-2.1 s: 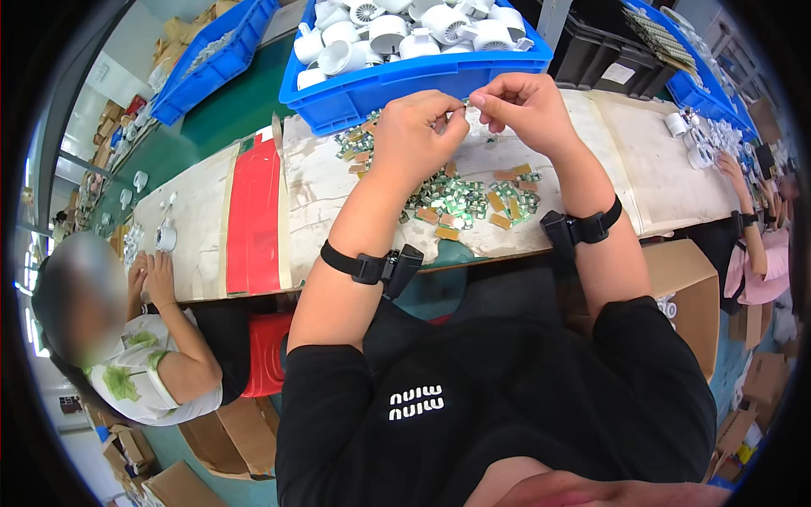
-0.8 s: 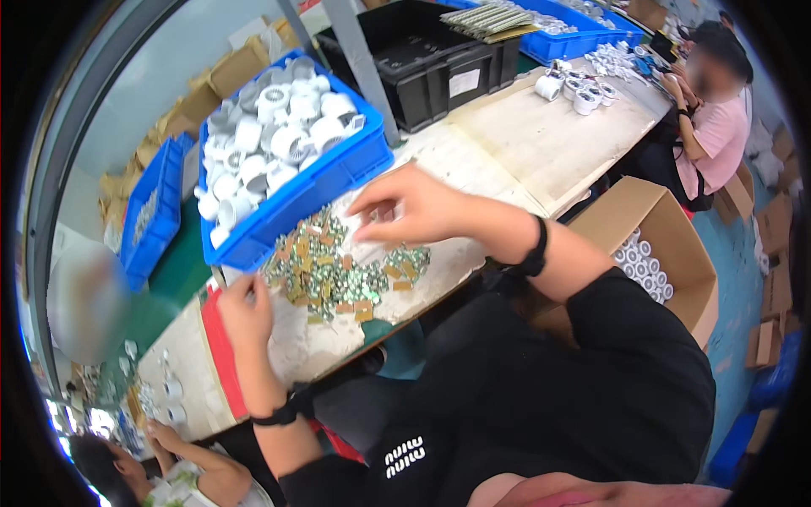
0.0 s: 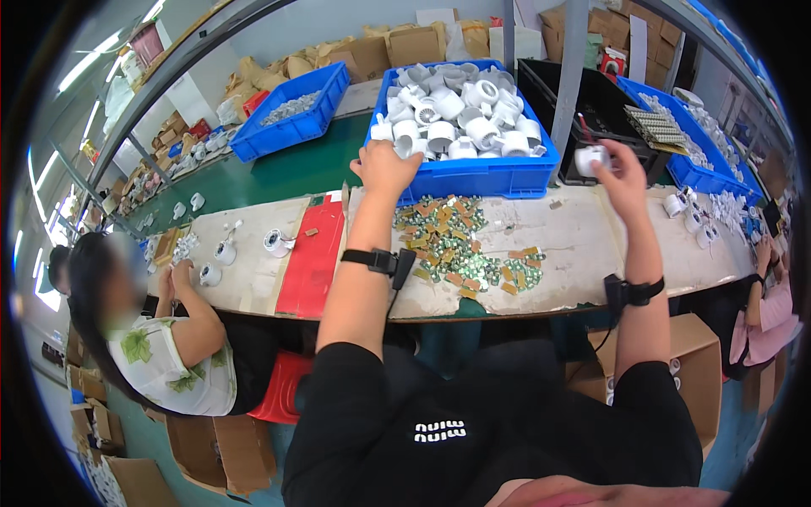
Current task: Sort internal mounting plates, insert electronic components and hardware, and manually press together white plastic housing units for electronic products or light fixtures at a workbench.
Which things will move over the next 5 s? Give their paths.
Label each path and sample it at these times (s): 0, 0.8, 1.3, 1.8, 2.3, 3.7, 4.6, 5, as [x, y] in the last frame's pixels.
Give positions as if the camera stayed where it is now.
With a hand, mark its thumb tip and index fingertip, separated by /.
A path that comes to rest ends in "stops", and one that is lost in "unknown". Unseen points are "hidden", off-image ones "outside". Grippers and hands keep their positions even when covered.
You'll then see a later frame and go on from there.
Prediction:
white plastic fan housing: [405, 147] [476, 186] [464, 201] [452, 201] [469, 212] [415, 219] [291, 234] [291, 234]
white plastic fan housing: hidden hidden hidden hidden hidden hidden [405, 128] [463, 160]
white fan insert with wires: [590, 160] [490, 188] hidden hidden hidden hidden hidden hidden
white fan insert with wires: hidden hidden hidden hidden hidden [671, 198] [514, 143] [511, 158]
small green circuit board: hidden hidden hidden [495, 211] [490, 177] hidden [329, 222] [329, 222]
left hand: [418, 162]/[386, 141] [491, 204]/[476, 165] [453, 169]/[468, 160] [444, 159]/[448, 154] [478, 186]/[481, 185] [421, 213]/[419, 209] [401, 135]/[390, 117] [447, 156]/[452, 138]
right hand: [595, 166]/[602, 143] [488, 204]/[485, 165] [483, 197]/[477, 188] [492, 215]/[494, 209] [498, 177]/[495, 173] [539, 199]/[543, 201] [513, 164]/[516, 129] [530, 159]/[528, 135]

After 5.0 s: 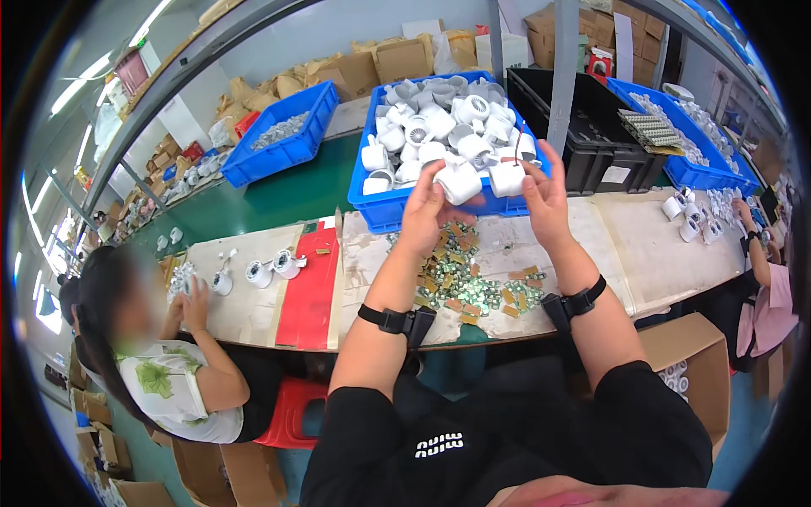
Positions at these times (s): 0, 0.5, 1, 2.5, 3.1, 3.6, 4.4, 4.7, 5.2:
white plastic fan housing: [457, 183] [475, 202] [467, 229] [467, 230] [373, 265] [280, 281] stops
white plastic fan housing: hidden hidden hidden hidden hidden hidden [487, 204] [464, 206] [476, 200]
white fan insert with wires: [507, 177] [490, 201] hidden hidden hidden hidden hidden hidden hidden
white fan insert with wires: hidden hidden hidden [671, 207] [671, 207] [661, 195] [575, 159] [480, 190] hidden
left hand: [441, 178]/[446, 158] [472, 206]/[480, 187] [455, 191]/[474, 192] [485, 219]/[483, 218] [380, 260]/[382, 251] [332, 236]/[319, 220] [474, 219]/[493, 170] [485, 218]/[448, 168] [463, 200]/[471, 176]
right hand: [527, 176]/[524, 151] [497, 214]/[492, 179] [486, 220]/[486, 184] [496, 214]/[499, 218] [565, 201]/[567, 191] [658, 194]/[669, 194] [565, 153]/[574, 136] [487, 196]/[482, 177] [501, 208]/[485, 176]

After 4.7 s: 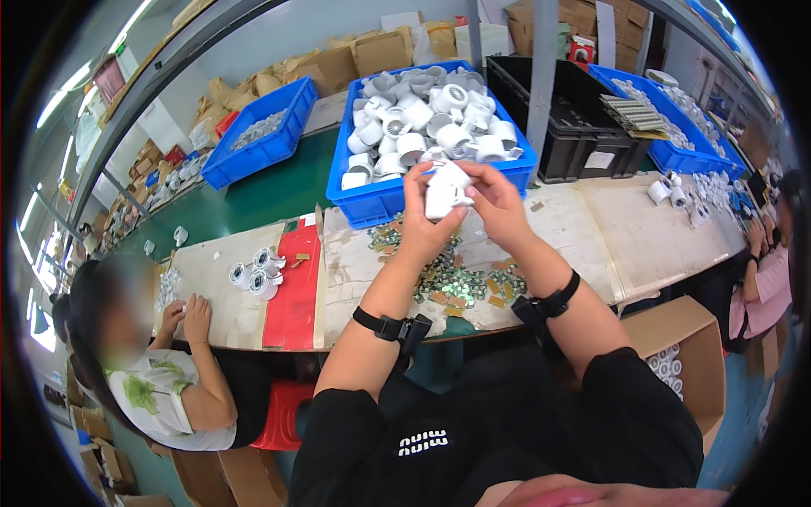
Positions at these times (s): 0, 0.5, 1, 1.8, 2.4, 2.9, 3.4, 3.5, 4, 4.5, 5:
white plastic fan housing: [442, 196] [453, 191] [435, 219] [441, 226] [441, 221] [447, 236] [442, 241] [442, 241] [454, 239] [308, 256] [291, 262]
small green circuit board: hidden hidden hidden [466, 181] [462, 194] [469, 197] [469, 198] [468, 201] [463, 200] hidden hidden
left hand: [464, 208]/[425, 158] [440, 191]/[448, 166] [419, 190]/[440, 179] [444, 187]/[444, 185] [454, 200]/[451, 200] [463, 203]/[463, 202] [462, 203]/[461, 203] [462, 205]/[461, 205] [460, 202]/[457, 206] [324, 250]/[319, 248] [311, 281]/[273, 255]
right hand: [466, 186]/[460, 166] [480, 197]/[463, 165] [457, 212]/[445, 185] [468, 186]/[465, 183] [471, 192]/[469, 194] [473, 193]/[480, 201] [473, 198]/[478, 203] [473, 199]/[478, 205] [468, 199]/[469, 204] [577, 161]/[576, 156] [638, 177]/[655, 176]

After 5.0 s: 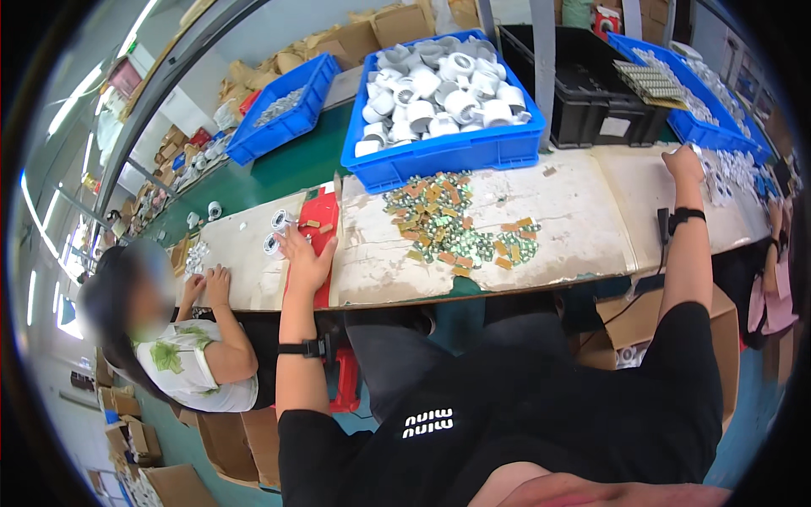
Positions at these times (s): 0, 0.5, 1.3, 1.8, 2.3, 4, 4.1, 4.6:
white plastic fan housing: [312, 226] [297, 232] stops
white plastic fan housing: hidden [420, 113] [438, 159] [438, 168] [436, 185] [444, 190] [445, 192] [452, 202]
white fan insert with wires: [688, 153] [508, 115] [480, 157] [476, 166] hidden hidden hidden hidden
left hand: [335, 244]/[299, 220] [431, 111]/[402, 109] [461, 175]/[450, 141] [474, 188]/[465, 148] [448, 155]/[462, 142] [473, 180]/[473, 178] [474, 182]/[474, 180] [478, 181]/[478, 183]
right hand: [663, 152]/[682, 153] [527, 109]/[507, 110] [493, 176]/[490, 143] [478, 185]/[473, 147] [476, 180]/[469, 155] [487, 170]/[491, 174] [486, 171]/[492, 175] [488, 172]/[496, 178]

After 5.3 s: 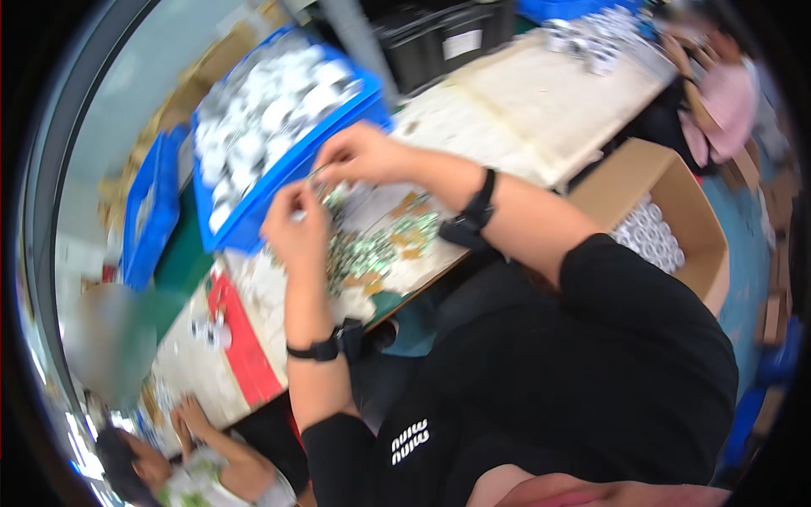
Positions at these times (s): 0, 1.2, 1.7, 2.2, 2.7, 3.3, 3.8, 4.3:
white plastic fan housing: [308, 222] [203, 361] stops
white plastic fan housing: hidden [235, 148] [255, 208] [248, 237] [257, 239] [269, 236] stops
white fan insert with wires: hidden [303, 103] [302, 172] hidden hidden hidden hidden hidden
small green circuit board: hidden hidden hidden hidden [332, 190] [330, 180] [308, 156] [307, 168]
left hand: [311, 185]/[312, 185] [274, 148]/[241, 145] [324, 187]/[269, 165] [321, 194]/[258, 161] [256, 175]/[263, 160] [266, 170]/[275, 164] [303, 175]/[303, 173] [305, 177]/[305, 177]
right hand: [329, 177]/[326, 175] [320, 124]/[304, 79] [310, 193]/[285, 160] [310, 190]/[286, 148] [340, 197]/[335, 189] [340, 196]/[331, 186] [309, 151]/[309, 144] [310, 159]/[309, 153]

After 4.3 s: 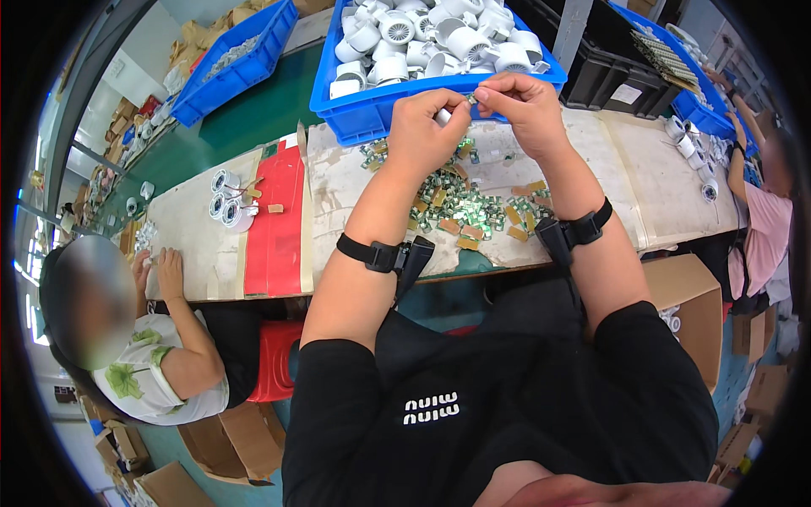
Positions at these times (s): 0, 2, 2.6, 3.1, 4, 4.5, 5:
white plastic fan housing: [444, 123] [258, 188] stops
white plastic fan housing: hidden [460, 68] [462, 114] [456, 142] [447, 145] [448, 141] [447, 149]
white fan insert with wires: hidden [517, 62] [481, 112] hidden hidden hidden hidden
small green circuit board: hidden hidden hidden hidden [484, 99] [480, 118] [481, 128]
left hand: [466, 105]/[464, 105] [447, 64]/[451, 49] [472, 121]/[454, 85] [451, 107]/[454, 90] [457, 112]/[455, 111] [470, 126]/[469, 122] [476, 135]/[470, 135]
right hand: [481, 93]/[479, 88] [529, 68]/[533, 44] [488, 130]/[472, 86] [478, 140]/[470, 76] [488, 106]/[489, 100] [485, 120]/[489, 122] [486, 127]/[492, 134]

